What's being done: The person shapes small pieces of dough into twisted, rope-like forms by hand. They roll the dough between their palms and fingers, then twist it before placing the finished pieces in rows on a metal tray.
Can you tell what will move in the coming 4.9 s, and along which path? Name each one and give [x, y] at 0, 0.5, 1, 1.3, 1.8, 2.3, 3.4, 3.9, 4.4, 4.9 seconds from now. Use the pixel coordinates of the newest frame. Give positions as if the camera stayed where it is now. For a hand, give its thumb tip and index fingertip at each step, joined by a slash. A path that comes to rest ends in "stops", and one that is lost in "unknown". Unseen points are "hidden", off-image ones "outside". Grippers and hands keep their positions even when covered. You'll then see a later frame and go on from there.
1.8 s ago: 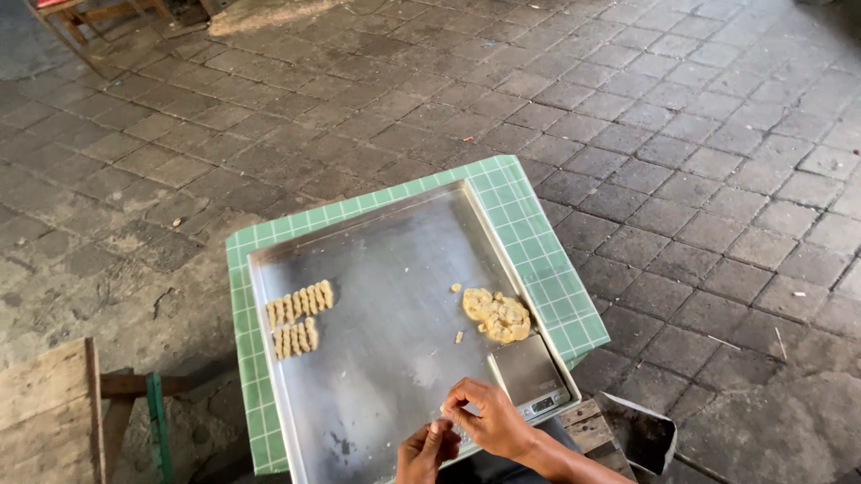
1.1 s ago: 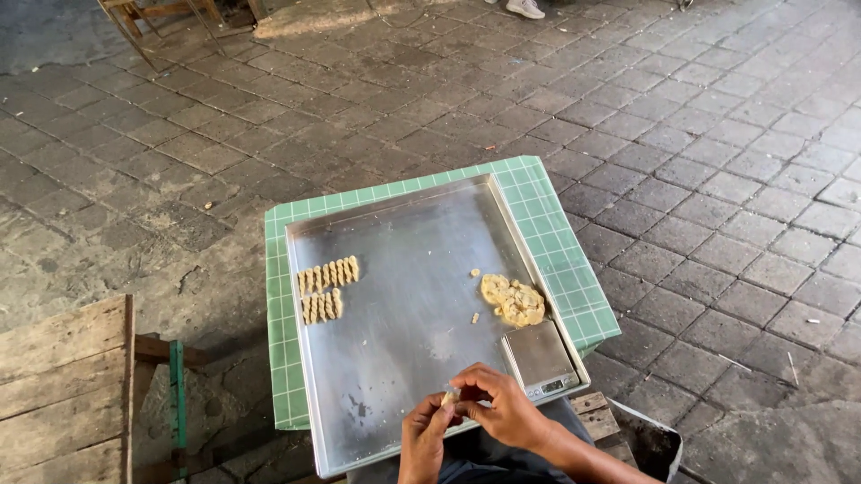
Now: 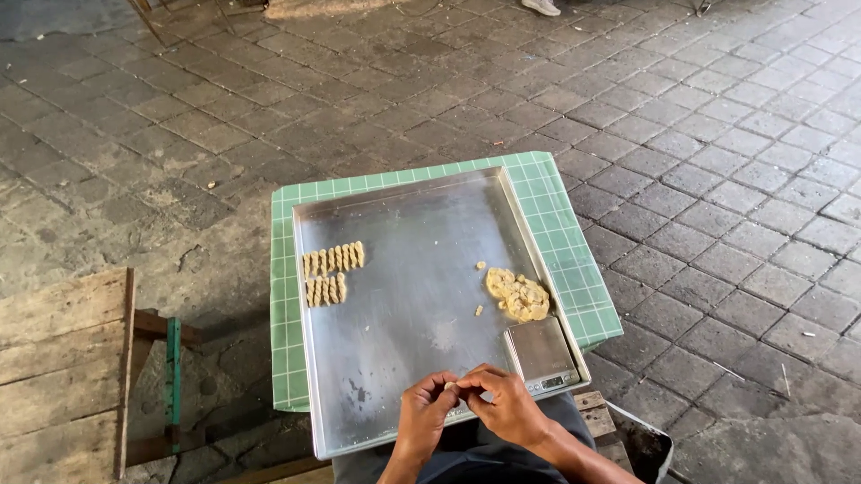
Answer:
small piece of dough: [451, 386] [454, 388] [457, 389] [453, 387] [393, 364] [432, 382] [451, 379] [452, 387] [460, 397] [469, 407]
left hand: [458, 385]/[463, 384] [457, 389]/[463, 389] [464, 393]/[466, 389] [456, 392]/[461, 393] [391, 369]/[396, 367] [428, 387]/[438, 381] [453, 378]/[456, 397] [448, 381]/[453, 392] [455, 393]/[469, 383] [463, 396]/[472, 410]
right hand: [465, 394]/[456, 384] [467, 388]/[460, 386] [470, 391]/[466, 389] [466, 391]/[470, 403] [484, 383]/[480, 387] [538, 296]/[533, 306] [457, 384]/[453, 372] [459, 401]/[452, 381] [459, 394]/[453, 387] [463, 408]/[461, 399]

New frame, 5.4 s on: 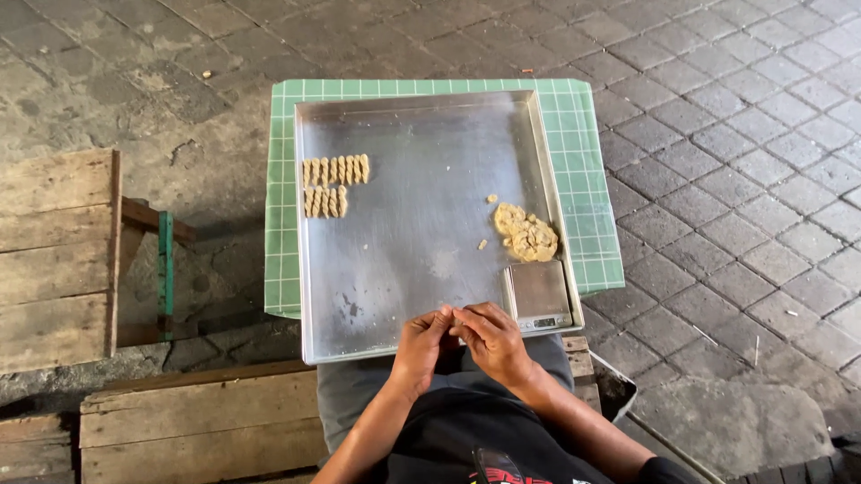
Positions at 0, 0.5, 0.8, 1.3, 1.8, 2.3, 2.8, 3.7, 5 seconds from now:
left hand: [451, 301]/[455, 331] [453, 309]/[466, 323] [460, 312]/[468, 318] [445, 308]/[460, 327] [447, 300]/[461, 320] [446, 305]/[462, 319] [420, 300]/[434, 321] [443, 296]/[459, 311] [450, 298]/[470, 296]
right hand: [451, 326]/[451, 308] [456, 319]/[458, 308] [458, 309]/[461, 308] [446, 318]/[444, 307] [454, 315]/[451, 302] [440, 315]/[437, 304] [432, 307]/[427, 298] [450, 304]/[448, 299] [451, 306]/[449, 301]

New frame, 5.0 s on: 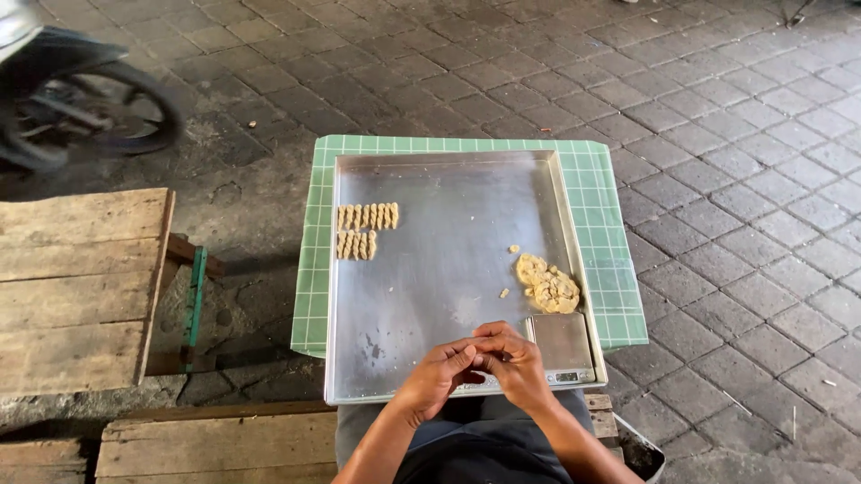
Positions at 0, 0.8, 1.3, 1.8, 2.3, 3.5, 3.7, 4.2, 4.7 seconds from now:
left hand: [475, 348]/[495, 346] [472, 345]/[489, 354] [471, 344]/[488, 363] [473, 340]/[491, 353] [476, 349]/[492, 367] [475, 342]/[483, 346] [474, 339]/[481, 339] [478, 335]/[482, 334] [470, 326]/[480, 340]
right hand: [475, 356]/[474, 350] [473, 351]/[469, 349] [475, 357]/[476, 352] [479, 348]/[469, 338] [476, 360]/[470, 352] [480, 345]/[474, 337] [484, 343]/[476, 337] [486, 338]/[479, 329] [475, 338]/[475, 336]

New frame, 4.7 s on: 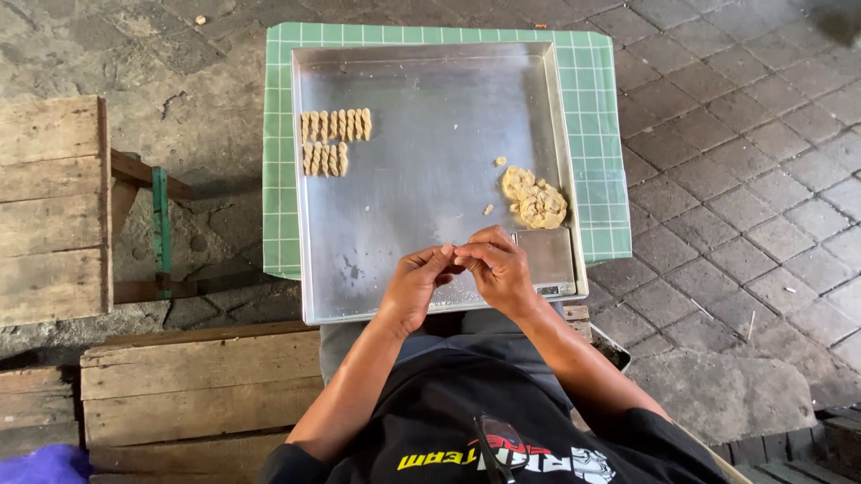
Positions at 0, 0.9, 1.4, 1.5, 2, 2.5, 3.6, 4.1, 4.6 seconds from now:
left hand: [450, 243]/[461, 257] [461, 249]/[476, 261] [461, 259]/[471, 256] [446, 252]/[462, 258] [397, 239]/[406, 199] [444, 269]/[436, 181] [419, 228]/[419, 174] [441, 237]/[433, 173] [406, 198]/[401, 150]
right hand: [456, 255]/[456, 253] [461, 253]/[461, 252] [458, 257]/[466, 245] [468, 239]/[463, 226] [435, 290]/[433, 220] [488, 238]/[462, 177] [479, 258]/[453, 187] [510, 202]/[470, 157] [475, 259]/[460, 184]

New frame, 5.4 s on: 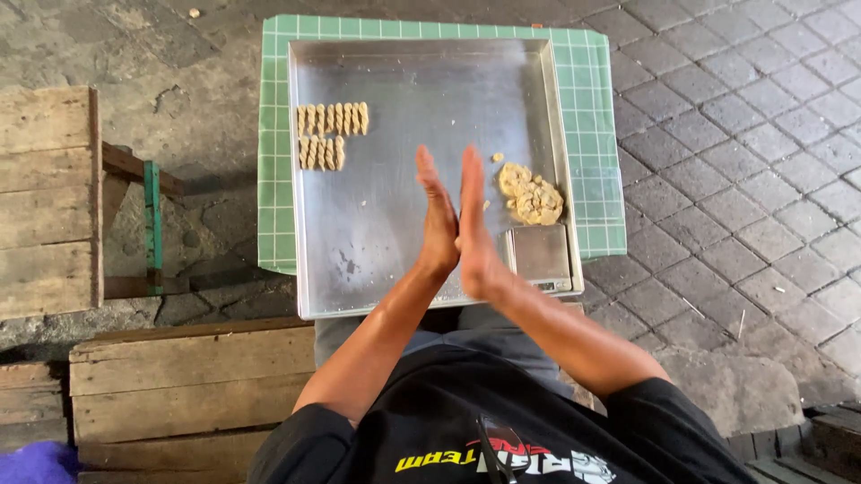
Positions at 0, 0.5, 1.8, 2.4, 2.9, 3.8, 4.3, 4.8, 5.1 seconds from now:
small piece of dough: [459, 243] [463, 247] [444, 248] [453, 250] [456, 253] [456, 261] stops
left hand: [418, 183]/[413, 153] [428, 184]/[418, 165] [408, 211]/[467, 193] [465, 255]/[461, 242] [461, 254]/[459, 245] [455, 264]/[455, 258] [454, 266]/[454, 261] [458, 267]/[456, 251] [457, 269]/[452, 257]
right hand: [485, 269]/[478, 160] [487, 249]/[488, 162] [443, 255]/[444, 230] [459, 256]/[456, 250] [460, 259]/[460, 254] [461, 262]/[459, 261] [462, 262]/[461, 263] [465, 263]/[462, 256] [464, 265]/[463, 263]

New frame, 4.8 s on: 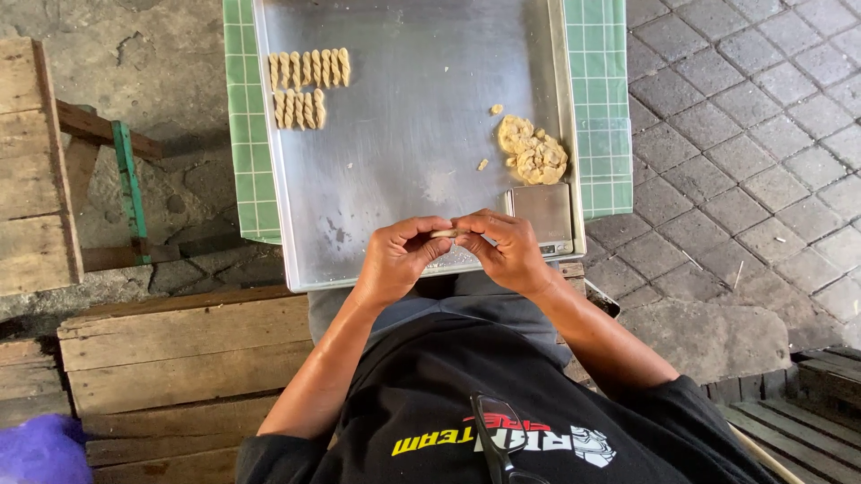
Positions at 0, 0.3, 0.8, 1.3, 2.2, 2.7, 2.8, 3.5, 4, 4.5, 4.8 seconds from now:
left hand: [451, 239]/[449, 221] [450, 240]/[445, 228] [454, 236]/[452, 229] [452, 231]/[447, 226] [455, 236]/[454, 223] [450, 238]/[454, 238] [451, 238]/[454, 233] [449, 242]/[447, 232] [443, 237]/[446, 234] [459, 244]/[455, 230] [457, 248]/[454, 245]

